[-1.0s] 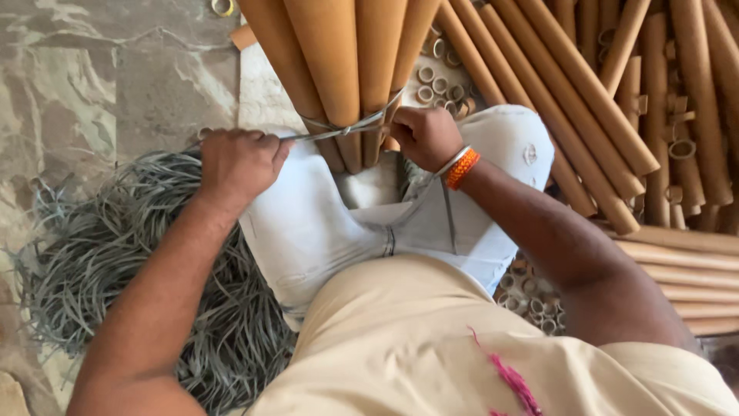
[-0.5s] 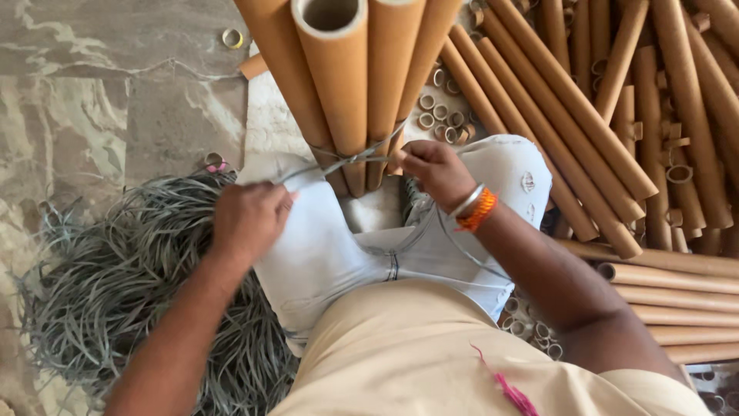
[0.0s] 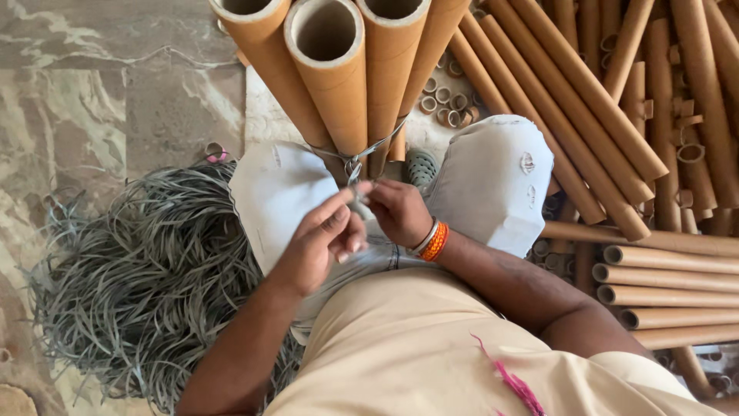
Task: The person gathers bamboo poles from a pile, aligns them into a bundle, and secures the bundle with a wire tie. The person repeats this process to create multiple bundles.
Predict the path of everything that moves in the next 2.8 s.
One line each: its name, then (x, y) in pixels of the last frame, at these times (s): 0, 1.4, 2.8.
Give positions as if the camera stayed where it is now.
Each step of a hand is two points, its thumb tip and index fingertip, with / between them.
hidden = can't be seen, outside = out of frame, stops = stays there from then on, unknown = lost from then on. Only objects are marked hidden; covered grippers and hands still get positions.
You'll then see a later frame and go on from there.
grey tie strip: (353, 165) (355, 164) (374, 152)
left hand: (341, 208)/(368, 192) (312, 178)/(295, 178) (367, 213)/(356, 220)
right hand: (368, 199)/(361, 189) (393, 168)/(402, 165) (370, 161)/(358, 171)

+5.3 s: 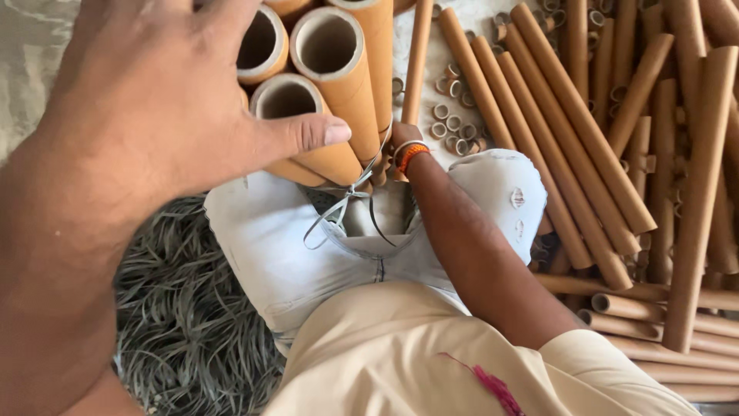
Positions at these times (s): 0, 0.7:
bundle of brown cardboard tubes: (323, 104) (215, 153)
grey tie strip: (350, 193) (322, 203)
right hand: (382, 121)/(382, 134) (374, 127)/(369, 144)

